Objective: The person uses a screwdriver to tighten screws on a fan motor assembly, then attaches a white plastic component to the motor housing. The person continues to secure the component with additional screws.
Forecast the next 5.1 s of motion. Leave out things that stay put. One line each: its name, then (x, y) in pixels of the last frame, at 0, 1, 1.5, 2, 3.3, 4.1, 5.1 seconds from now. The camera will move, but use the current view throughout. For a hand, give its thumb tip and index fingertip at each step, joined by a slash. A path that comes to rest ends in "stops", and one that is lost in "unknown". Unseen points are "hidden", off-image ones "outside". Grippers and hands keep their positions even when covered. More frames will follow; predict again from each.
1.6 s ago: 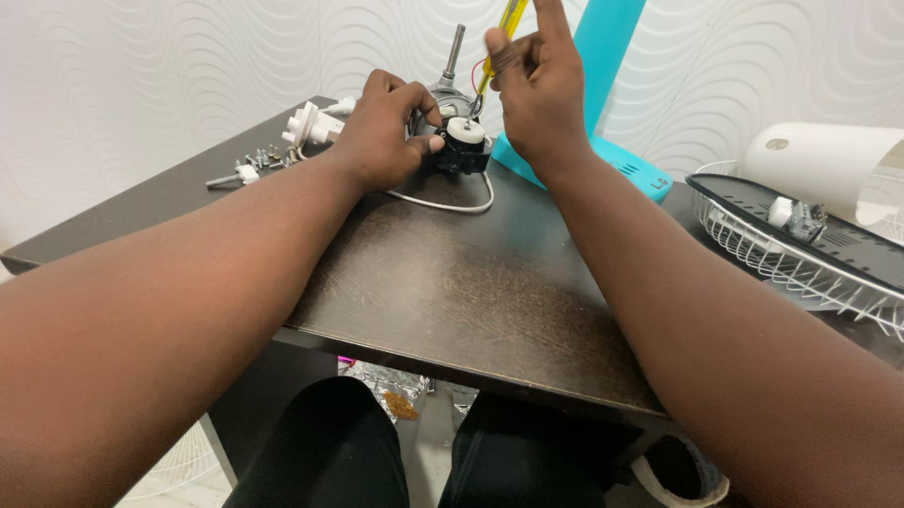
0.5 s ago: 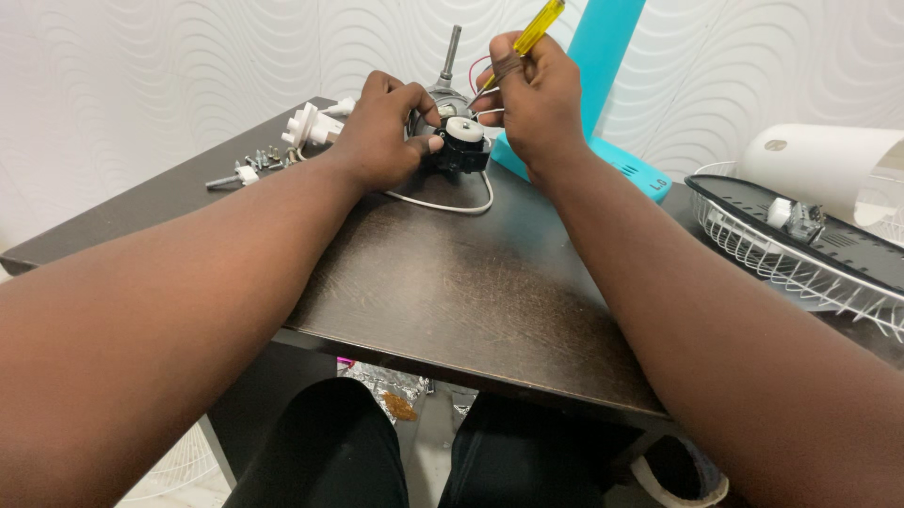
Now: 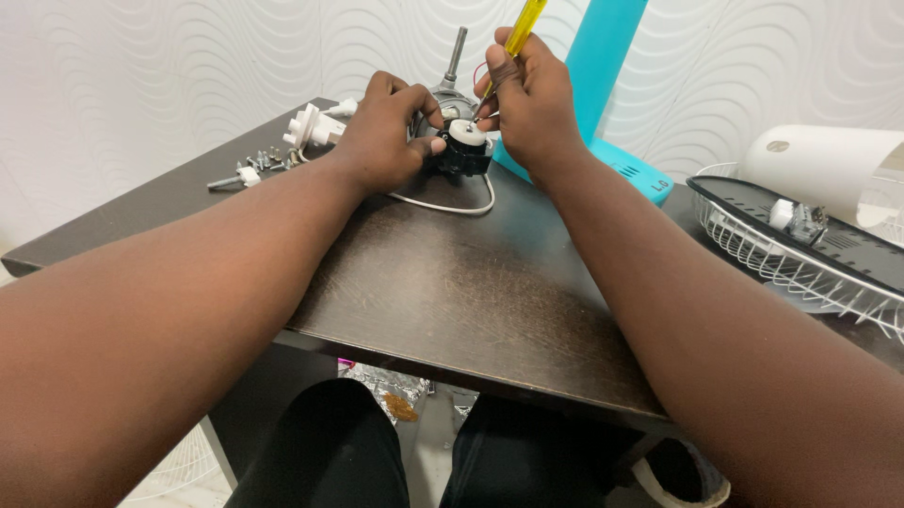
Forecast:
right hand: (492, 50)/(493, 38) (499, 50)/(473, 63) (486, 52)/(486, 66) (468, 57)/(496, 67) (458, 79)/outside (484, 48)/outside (483, 59)/outside

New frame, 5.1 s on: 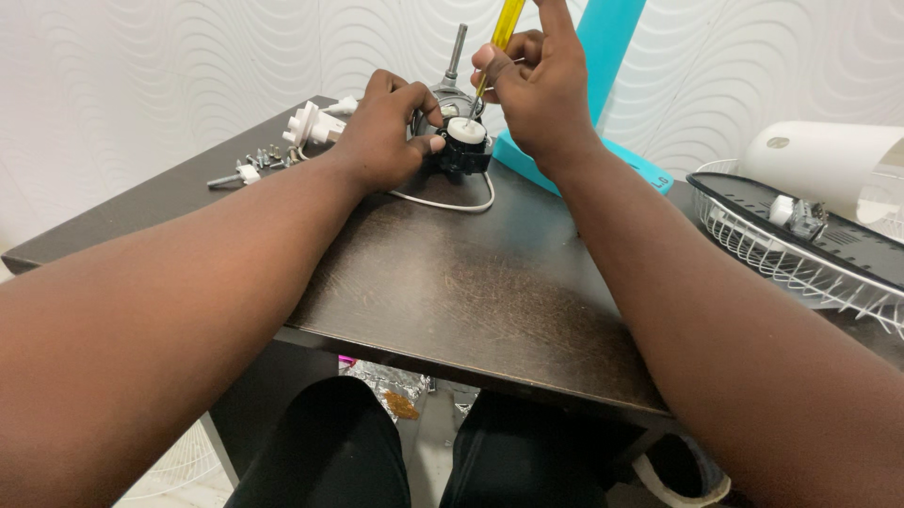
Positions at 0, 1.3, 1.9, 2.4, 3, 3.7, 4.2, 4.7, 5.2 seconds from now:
yellow-handled screwdriver: (497, 47) (494, 47) (493, 52) (490, 53) (506, 56) (502, 59) (499, 62) (502, 76) (505, 69)
right hand: (483, 55)/outside (472, 68)/outside (484, 86)/outside (485, 86)/outside (486, 85)/outside (481, 93)/outside (480, 85)/outside (476, 96)/(522, 8) (486, 90)/(532, 4)

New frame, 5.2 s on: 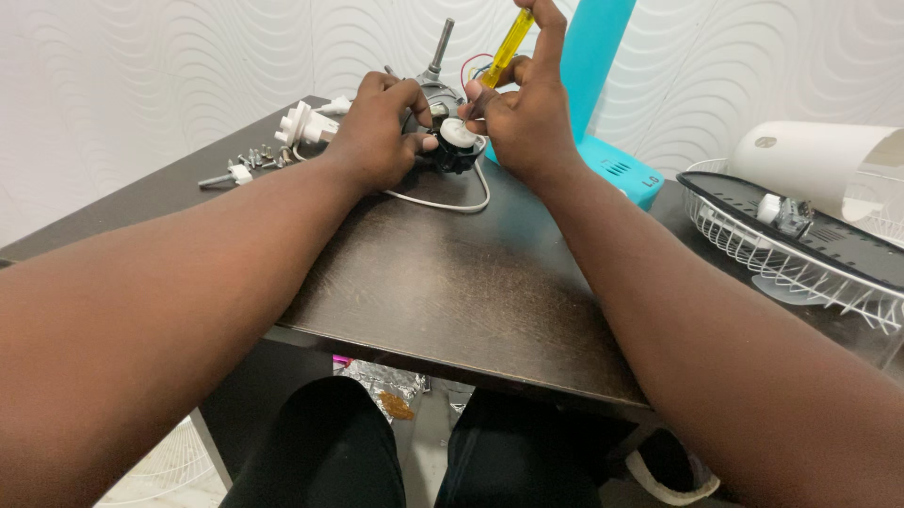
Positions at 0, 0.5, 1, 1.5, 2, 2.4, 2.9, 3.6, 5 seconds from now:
yellow-handled screwdriver: (497, 68) (498, 69) (500, 75) (499, 74) (495, 77) (503, 81) (499, 84) (516, 70) (520, 86)
left hand: (431, 148)/(422, 118) (431, 149)/(423, 121) (429, 149)/(422, 124) (430, 148)/(421, 122) (429, 150)/(422, 125) (427, 151)/(423, 127) (429, 151)/(422, 127) (432, 144)/(420, 121) (458, 168)/(425, 111)
right hand: (479, 88)/(524, 2) (476, 81)/(518, 6) (466, 85)/(518, 15) (489, 71)/(516, 23) (481, 78)/(477, 74) (482, 83)/(481, 83) (468, 80)/(480, 82) (495, 54)/(505, 71) (510, 67)/(504, 77)

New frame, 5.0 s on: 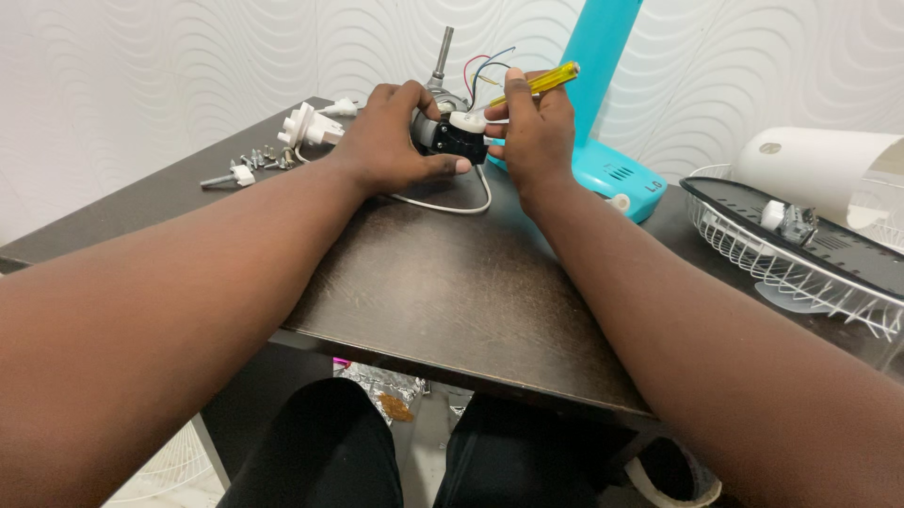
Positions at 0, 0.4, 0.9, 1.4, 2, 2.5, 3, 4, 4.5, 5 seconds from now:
yellow-handled screwdriver: (524, 90) (522, 92) (542, 92) (539, 91) (535, 97) (523, 97) (519, 95) (526, 105) (579, 161) (512, 111)
white plastic pin with black cover: (616, 205) (616, 205) (616, 205) (616, 205) (616, 205) (616, 205) (616, 205) (608, 210) (603, 212) (495, 165)
left hand: (460, 172)/(428, 114) (452, 169)/(431, 111) (450, 167)/(426, 114) (450, 168)/(427, 114) (444, 165)/(419, 115) (428, 162)/(416, 112) (441, 163)/(402, 114) (442, 160)/(409, 111) (443, 162)/(405, 111) (446, 151)/(400, 112)
right hand: (515, 72)/(508, 82) (511, 74)/(499, 94) (535, 70)/(522, 78) (523, 76)/(513, 90) (519, 82)/(509, 94) (506, 83)/(494, 96) (503, 82)/(491, 95) (521, 130)/(538, 127) (560, 219)/(596, 211) (475, 160)/(506, 131)

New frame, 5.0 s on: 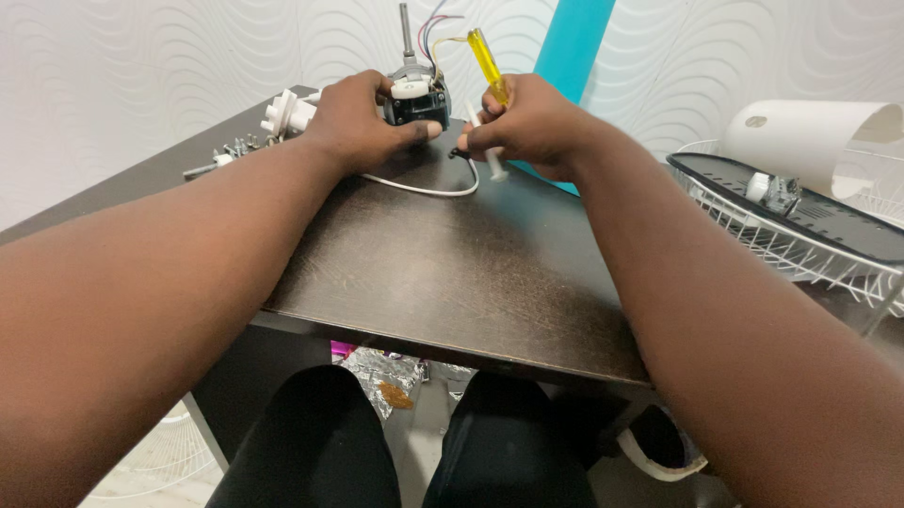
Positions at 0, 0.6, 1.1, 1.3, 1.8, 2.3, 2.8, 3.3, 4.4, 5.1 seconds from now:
yellow-handled screwdriver: (499, 89) (485, 80) (481, 79) (483, 77) (486, 79) (491, 67) (496, 60) (492, 73) (482, 84) (487, 76)
metal fan motor with black gearbox: (417, 93) (419, 99) (424, 100) (431, 104) (432, 107) (439, 111) (441, 110) (440, 110) (437, 107) (429, 93)
white plastic pin with black cover: (483, 144) (446, 129) (439, 131) (441, 134) (445, 134) (449, 118) (446, 112) (441, 106) (430, 94) (411, 70)
left hand: (433, 134)/(385, 96) (419, 87)/(398, 119) (419, 88)/(403, 78) (423, 94)/(413, 81) (426, 99)/(415, 84) (418, 86)/(414, 84) (411, 89)/(415, 81) (442, 114)/(418, 87) (413, 83)/(391, 96) (390, 59)/(387, 91)
right hand: (463, 141)/(493, 110) (431, 127)/(475, 101) (426, 128)/(473, 100) (427, 129)/(468, 100) (432, 129)/(470, 100) (440, 124)/(479, 90) (444, 116)/(483, 88) (444, 113)/(484, 96) (429, 134)/(467, 106) (424, 124)/(473, 87)

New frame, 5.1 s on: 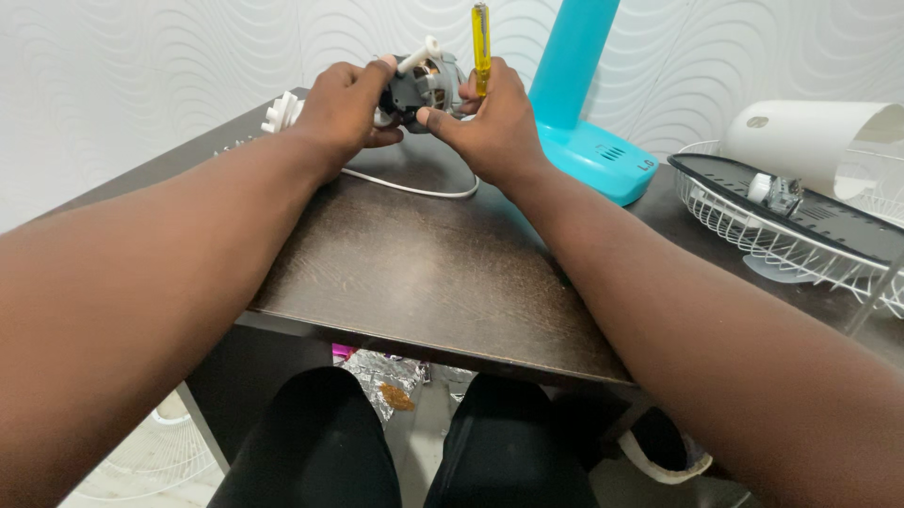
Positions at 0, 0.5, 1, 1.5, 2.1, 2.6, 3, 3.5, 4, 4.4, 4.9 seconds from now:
yellow-handled screwdriver: (483, 73) (493, 62) (497, 69) (499, 80) (499, 78) (496, 78) (497, 78) (497, 85) (498, 87) stops
metal fan motor with black gearbox: (425, 90) (441, 69) (439, 74) (446, 83) (448, 89) (447, 88) (448, 86) (445, 80) (448, 85) stops
white plastic pin with black cover: (407, 66) (414, 50) (409, 56) (420, 66) (417, 82) (416, 81) (417, 80) (412, 70) (414, 86) (416, 85) (420, 94)
left hand: (387, 56)/(383, 88) (392, 49)/(414, 84) (386, 62)/(416, 95) (393, 71)/(404, 88) (404, 73)/(413, 103) (402, 72)/(413, 102) (401, 74)/(412, 103) (397, 70)/(403, 97) (400, 81)/(408, 108) (405, 79)/(409, 112) (405, 99)/(409, 102)
right hand: (420, 122)/(469, 84) (418, 100)/(484, 73) (415, 109)/(479, 80) (425, 115)/(482, 86) (428, 131)/(486, 88) (430, 132)/(482, 90) (429, 132)/(482, 85) (428, 118)/(482, 98) (428, 125)/(477, 91) (434, 125)/(477, 88) (437, 130)/(479, 89)

